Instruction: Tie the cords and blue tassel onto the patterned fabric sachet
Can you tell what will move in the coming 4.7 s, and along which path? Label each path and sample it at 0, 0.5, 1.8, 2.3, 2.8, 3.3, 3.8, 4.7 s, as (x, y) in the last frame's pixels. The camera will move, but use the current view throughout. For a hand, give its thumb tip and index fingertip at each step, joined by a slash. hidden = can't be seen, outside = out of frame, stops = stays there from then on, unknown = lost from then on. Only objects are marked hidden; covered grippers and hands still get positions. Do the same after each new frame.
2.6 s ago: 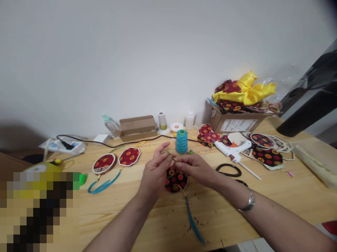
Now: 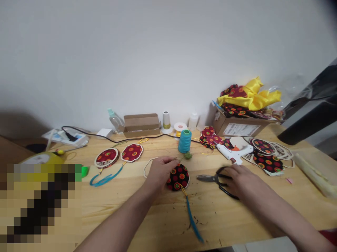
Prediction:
black-handled scissors: (220, 180) (222, 179) (207, 177) (205, 174) (204, 174) (204, 175) (213, 164) (246, 178)
left hand: (182, 160)/(181, 163) (181, 159)/(180, 162) (180, 159)/(180, 161) (182, 159)/(181, 164) (182, 159)/(180, 163) (182, 159)/(180, 164) (180, 157)/(179, 160) (166, 146)/(180, 158)
right hand: (228, 178)/(221, 174) (233, 184)/(228, 182) (205, 158)/(200, 190) (206, 156)/(198, 185) (203, 159)/(199, 184) (202, 160)/(199, 184) (207, 155)/(210, 175) (197, 152)/(194, 156)

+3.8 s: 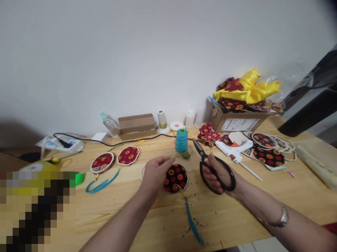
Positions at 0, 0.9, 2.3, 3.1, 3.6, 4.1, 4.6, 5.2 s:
thin olive-green cord: (175, 159) (175, 158) (176, 168) (178, 169) (185, 163) (182, 160) (182, 165) (183, 166)
black-handled scissors: (210, 165) (242, 178) stops
left hand: (176, 159)/(176, 161) (160, 148)/(177, 159) (162, 150)/(181, 169) (167, 149)/(186, 165) (180, 165)/(193, 184) (179, 160)/(186, 161) (183, 162)/(184, 169) (184, 164)/(185, 170)
right hand: (205, 154)/(208, 176) (192, 153)/(190, 157) (180, 167)/(177, 167) (181, 164)/(182, 165) (195, 149)/(191, 154) (188, 162)/(184, 164) stops

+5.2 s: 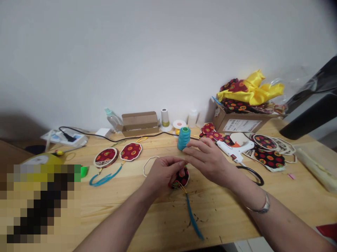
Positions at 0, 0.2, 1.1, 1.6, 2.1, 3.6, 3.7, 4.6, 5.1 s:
thin olive-green cord: (186, 162) (185, 160) (186, 159) (184, 159) (182, 157) (184, 159) (184, 159) (182, 157) (181, 157)
left hand: (187, 161)/(187, 167) (185, 159)/(185, 164) (185, 160)/(186, 166) (184, 159)/(186, 165) (182, 157)/(184, 163) (184, 160)/(186, 163) (185, 160)/(186, 164) (182, 158)/(184, 162) (181, 158)/(183, 161)
right hand: (189, 159)/(185, 160) (194, 148)/(186, 148) (186, 154)/(186, 156) (184, 156)/(184, 158) (185, 155)/(181, 155) (186, 155)/(188, 160) (186, 155)/(188, 160) (185, 156)/(184, 160) (186, 157)/(184, 161)

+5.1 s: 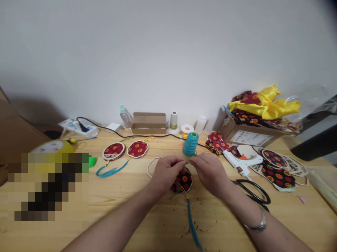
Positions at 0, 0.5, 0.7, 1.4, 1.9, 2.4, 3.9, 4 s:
right hand: (193, 162)/(190, 165) (193, 163)/(190, 166) (193, 164)/(190, 167) (191, 163)/(190, 170) (190, 165)/(194, 176) (197, 152)/(195, 158) (188, 162)/(189, 161) (188, 162)/(189, 161)

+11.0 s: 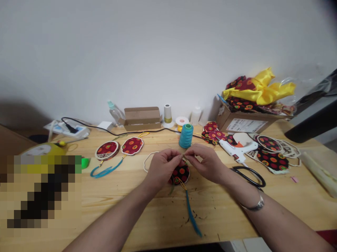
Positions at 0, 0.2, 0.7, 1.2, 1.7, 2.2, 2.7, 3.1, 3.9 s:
right hand: (187, 156)/(186, 159) (187, 156)/(186, 160) (187, 156)/(186, 158) (187, 156)/(184, 150) (187, 156)/(182, 154) (187, 156)/(185, 157) stops

